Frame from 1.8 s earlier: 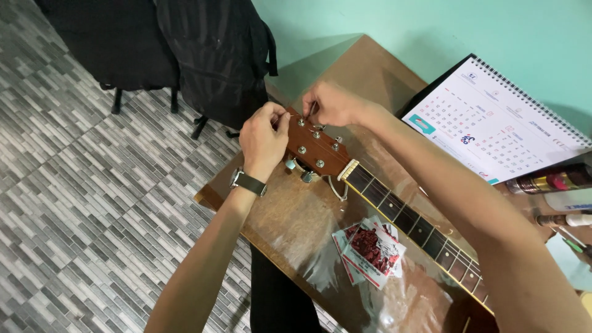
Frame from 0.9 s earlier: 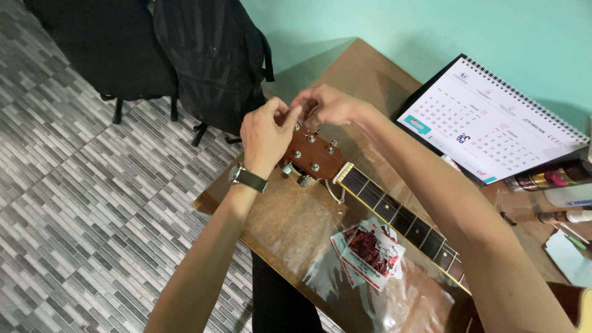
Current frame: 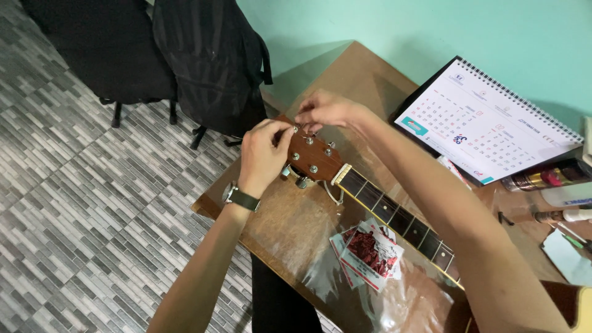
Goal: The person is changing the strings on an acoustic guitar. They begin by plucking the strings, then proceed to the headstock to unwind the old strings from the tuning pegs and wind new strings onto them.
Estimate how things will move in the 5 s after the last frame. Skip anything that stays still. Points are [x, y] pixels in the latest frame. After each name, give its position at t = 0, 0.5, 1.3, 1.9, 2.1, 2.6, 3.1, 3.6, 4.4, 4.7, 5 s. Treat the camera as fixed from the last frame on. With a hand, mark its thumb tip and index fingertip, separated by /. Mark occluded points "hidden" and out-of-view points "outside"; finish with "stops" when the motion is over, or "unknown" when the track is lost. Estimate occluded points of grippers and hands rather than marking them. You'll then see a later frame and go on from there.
thin metal guitar string: [295, 132] [295, 145] [296, 144] [295, 143] [295, 144] [295, 145] [294, 143] [296, 146] [290, 138] [284, 143] [281, 142]
left hand: [291, 131]/[295, 130] [289, 136]/[289, 134] [288, 141]/[284, 139] [286, 142]/[282, 140] [286, 142]/[282, 140] [287, 143]/[283, 140] [286, 142]/[282, 139] [288, 146]/[287, 144] [282, 137]/[281, 136] [275, 144]/[273, 142] [271, 141]/[271, 141]
right hand: [294, 121]/[298, 124] [295, 119]/[297, 122] [291, 122]/[299, 127] [290, 116]/[302, 126] [295, 127]/[291, 118] [294, 123]/[299, 125] [291, 126]/[299, 126] [304, 132]/[296, 126] [304, 133]/[297, 126] [304, 132]/[297, 125] [294, 123]/[296, 123]

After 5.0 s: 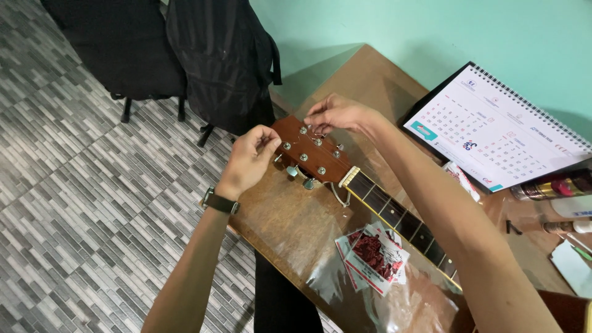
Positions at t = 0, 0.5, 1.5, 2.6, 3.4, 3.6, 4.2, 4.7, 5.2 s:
thin metal guitar string: [290, 142] [299, 132] [314, 124] [310, 131] [300, 138] [296, 138] [292, 138] [307, 131] [307, 129]
left hand: [281, 141]/[281, 141] [293, 134]/[291, 134] [309, 127]/[308, 125] [303, 127]/[305, 124] [291, 145]/[291, 142] [286, 134]/[284, 137] [272, 130]/[272, 134] [298, 125]/[296, 123] [299, 134]/[302, 130]
right hand: [304, 124]/[305, 124] [304, 120]/[296, 113] [316, 117]/[318, 110] [316, 126]/[321, 127] [321, 119]/[316, 120] [317, 134]/[306, 124] [305, 123]/[300, 118] [328, 135]/[323, 126] [317, 124]/[309, 121]

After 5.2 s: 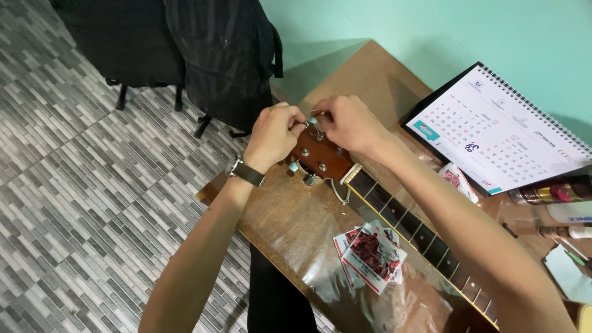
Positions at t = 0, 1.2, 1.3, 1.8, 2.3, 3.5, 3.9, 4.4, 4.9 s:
thin metal guitar string: [309, 124] [325, 149] [326, 149] [330, 150] [330, 149] [312, 126] stops
right hand: [320, 119]/[312, 115] [355, 174]/[337, 165] [354, 173]/[338, 164] [367, 180]/[357, 174] [368, 190]/[361, 182] [312, 122]/[306, 115] [307, 122]/[303, 117] [308, 121]/[305, 121] [311, 124]/[310, 123]

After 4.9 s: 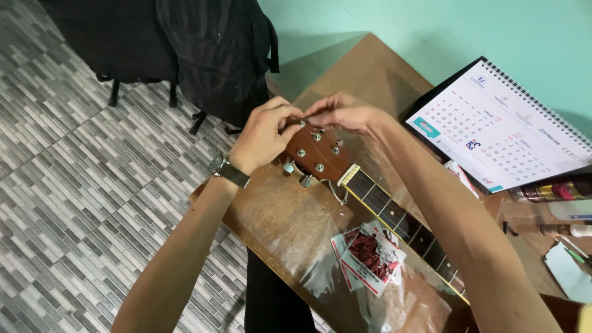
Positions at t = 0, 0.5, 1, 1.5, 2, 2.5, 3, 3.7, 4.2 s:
thin metal guitar string: [305, 126] [303, 126] [302, 128] [303, 129] [303, 128] [300, 126] [292, 122] [287, 125] [288, 127]
left hand: [297, 128]/[303, 116] [299, 128]/[299, 123] [297, 130]/[299, 123] [296, 129]/[300, 122] [297, 131]/[301, 120] [296, 135]/[296, 113] [275, 109]/[283, 103] [275, 112]/[284, 103] [278, 115]/[289, 105]
right hand: [308, 122]/[307, 121] [305, 118]/[308, 125] [301, 119]/[301, 116] [306, 123]/[303, 119] [298, 113]/[297, 115] [305, 120]/[301, 113] stops

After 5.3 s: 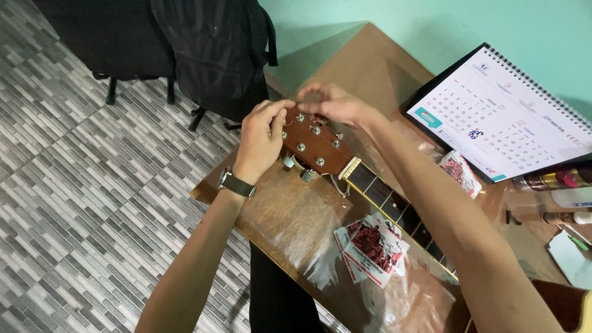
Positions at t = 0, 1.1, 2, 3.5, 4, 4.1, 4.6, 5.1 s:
thin metal guitar string: [290, 122] [302, 120] hidden hidden hidden hidden hidden hidden
thin metal guitar string: hidden [316, 122] [335, 103] [340, 122] [329, 114] [341, 98] [332, 102] [324, 106]
left hand: [283, 111]/[295, 104] [295, 121]/[305, 116] [301, 118]/[307, 116] [326, 120]/[333, 105] [324, 117]/[321, 87] [323, 118]/[323, 96] [324, 124]/[328, 111] [331, 129]/[319, 108]
right hand: [300, 109]/[300, 104] [304, 113]/[309, 117] [333, 116]/[333, 125] [349, 127]/[342, 119] [336, 115]/[333, 107] [331, 113]/[327, 109] [312, 93]/[317, 89] [320, 89]/[323, 89]

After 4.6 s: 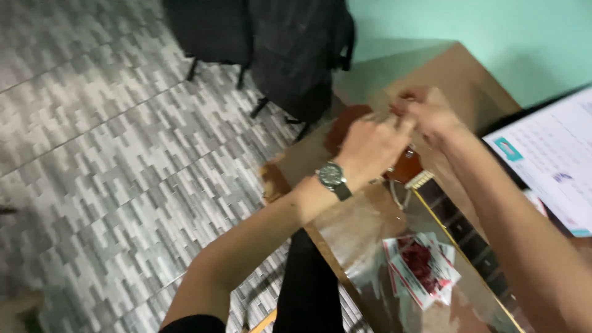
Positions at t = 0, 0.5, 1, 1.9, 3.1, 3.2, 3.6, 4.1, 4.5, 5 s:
thin metal guitar string: [413, 111] [403, 113] [393, 116] [396, 116] [407, 104] [408, 109] [428, 104] [409, 123] [396, 126] [395, 127]
left hand: [403, 129]/[411, 118] [409, 136]/[402, 113] [382, 130]/[386, 119] [392, 122]/[392, 120] [383, 110]/[392, 103] [376, 117]/[389, 110] [385, 121]/[393, 120] [387, 107]/[393, 118] [387, 108]/[389, 115] [387, 108]/[387, 116]
right hand: [392, 99]/[396, 97] [402, 96]/[404, 97] [402, 100]/[402, 102] [406, 94]/[407, 97] [392, 118]/[395, 119] [397, 116]/[398, 117] [401, 122]/[402, 122] [404, 128]/[405, 123] [394, 127]/[394, 127] [397, 128]/[393, 129]

